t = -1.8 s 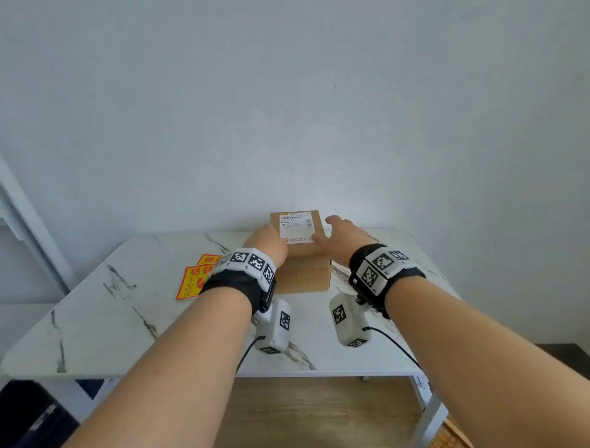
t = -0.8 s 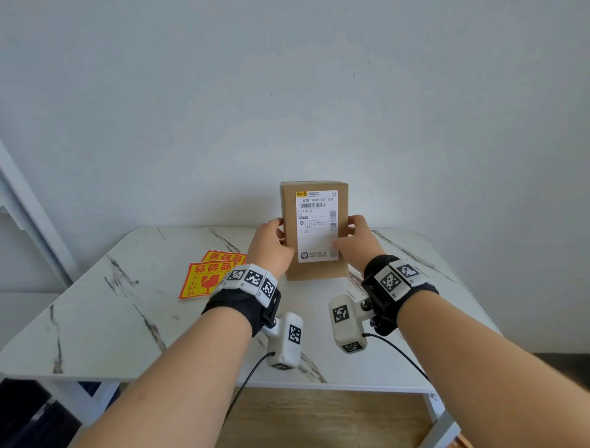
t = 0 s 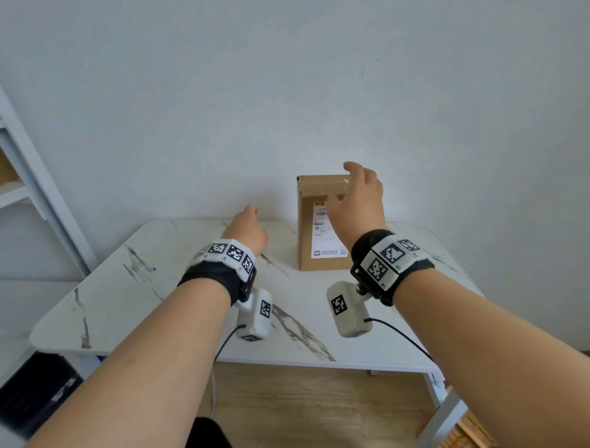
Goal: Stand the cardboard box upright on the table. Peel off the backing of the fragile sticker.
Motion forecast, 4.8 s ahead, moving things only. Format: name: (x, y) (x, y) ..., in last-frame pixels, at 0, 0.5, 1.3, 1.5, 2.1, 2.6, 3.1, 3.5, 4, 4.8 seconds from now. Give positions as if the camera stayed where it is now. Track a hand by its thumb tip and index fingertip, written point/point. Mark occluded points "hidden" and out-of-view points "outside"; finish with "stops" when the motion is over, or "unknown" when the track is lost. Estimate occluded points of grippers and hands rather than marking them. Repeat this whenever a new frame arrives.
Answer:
yellow and red fragile sticker: (224, 265) (229, 264) (227, 273) (233, 270) (320, 281) (346, 281) (353, 299) (360, 303) (362, 304) (367, 296)
left hand: (253, 229)/(253, 209) (208, 264)/(212, 258) (220, 277)/(220, 276) (221, 255)/(220, 245) (299, 258)/(295, 255) (326, 269)/(329, 267) (332, 281)/(328, 282) (337, 278)/(330, 278) (343, 275)/(331, 276) (344, 285)/(334, 287)
right hand: (339, 198)/(346, 165) (248, 259)/(252, 244) (250, 269)/(247, 255) (258, 261)/(251, 254) (342, 254)/(331, 254) (357, 268)/(346, 260) (345, 280)/(340, 283) (345, 279)/(340, 280) (343, 278)/(342, 279) (369, 293)/(360, 289)

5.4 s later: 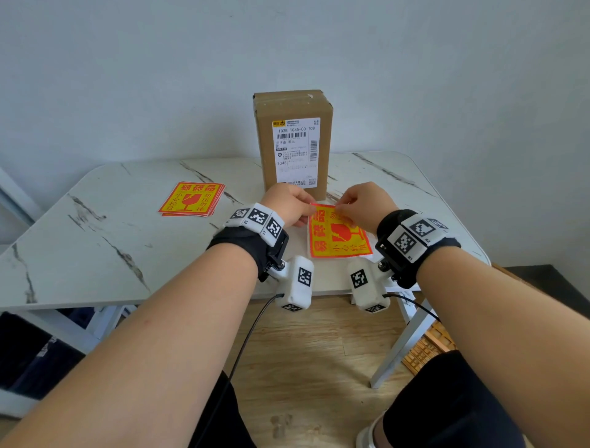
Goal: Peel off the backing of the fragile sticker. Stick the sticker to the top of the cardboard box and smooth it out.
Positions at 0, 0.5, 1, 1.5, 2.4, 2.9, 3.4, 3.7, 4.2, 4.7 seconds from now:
yellow and red fragile sticker: (337, 232) (336, 207) (326, 195) (327, 196) (335, 201) (324, 199) (322, 196) (333, 191) (328, 183) (326, 207)
white sticker backing paper: hidden hidden hidden hidden (297, 204) (259, 221) (276, 226) hidden hidden hidden
left hand: (315, 210)/(314, 206) (313, 216)/(308, 220) (315, 211)/(315, 213) (329, 216)/(315, 220) (270, 205)/(281, 208) (211, 215)/(213, 216) (253, 216)/(255, 218) (243, 231)/(245, 226) (325, 208)/(311, 191) (306, 184)/(307, 189)
right hand: (342, 205)/(337, 211) (351, 196)/(352, 178) (320, 215)/(322, 214) (318, 223)/(321, 219) (368, 201)/(357, 200) (369, 193)/(357, 194) (359, 193)/(345, 191) (370, 189)/(358, 186) (351, 184)/(345, 189) (325, 177)/(332, 192)

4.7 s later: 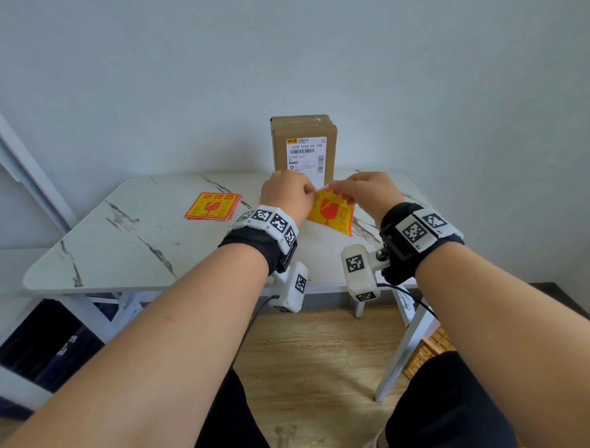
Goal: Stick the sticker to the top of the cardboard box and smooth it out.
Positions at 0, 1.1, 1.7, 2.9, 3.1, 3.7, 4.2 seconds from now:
yellow and red fragile sticker: (331, 210) (303, 103) (301, 109) (301, 110) (300, 112) (301, 118) (307, 126)
left hand: (314, 190)/(315, 195) (286, 101)/(277, 105) (290, 113)/(262, 102) (288, 119)/(259, 100) (289, 121)/(257, 97) (285, 119)/(281, 119) (295, 122)/(292, 120)
right hand: (330, 184)/(336, 197) (329, 111)/(340, 102) (324, 117)/(320, 112) (326, 118)/(321, 115) (328, 118)/(319, 117) (329, 122)/(316, 121) (332, 123)/(321, 118)

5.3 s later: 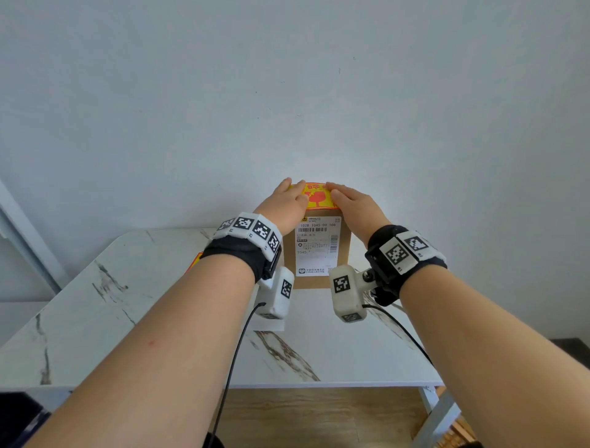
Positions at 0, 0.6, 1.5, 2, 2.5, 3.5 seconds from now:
cardboard box with shipping label: (317, 240) (317, 239) (321, 230) (321, 225) (319, 223) (314, 209)
yellow and red fragile sticker: (317, 196) (317, 197) (322, 198) (319, 202) (319, 198) (316, 179)
left hand: (302, 194)/(303, 180) (306, 196)/(304, 184) (315, 195)/(301, 186) (325, 207)/(300, 185) (310, 197)/(290, 191) (301, 178)/(292, 199)
right hand: (335, 192)/(325, 183) (335, 186)/(322, 183) (346, 200)/(341, 195) (336, 195)/(330, 193) (320, 203)/(325, 201) (333, 200)/(340, 204)

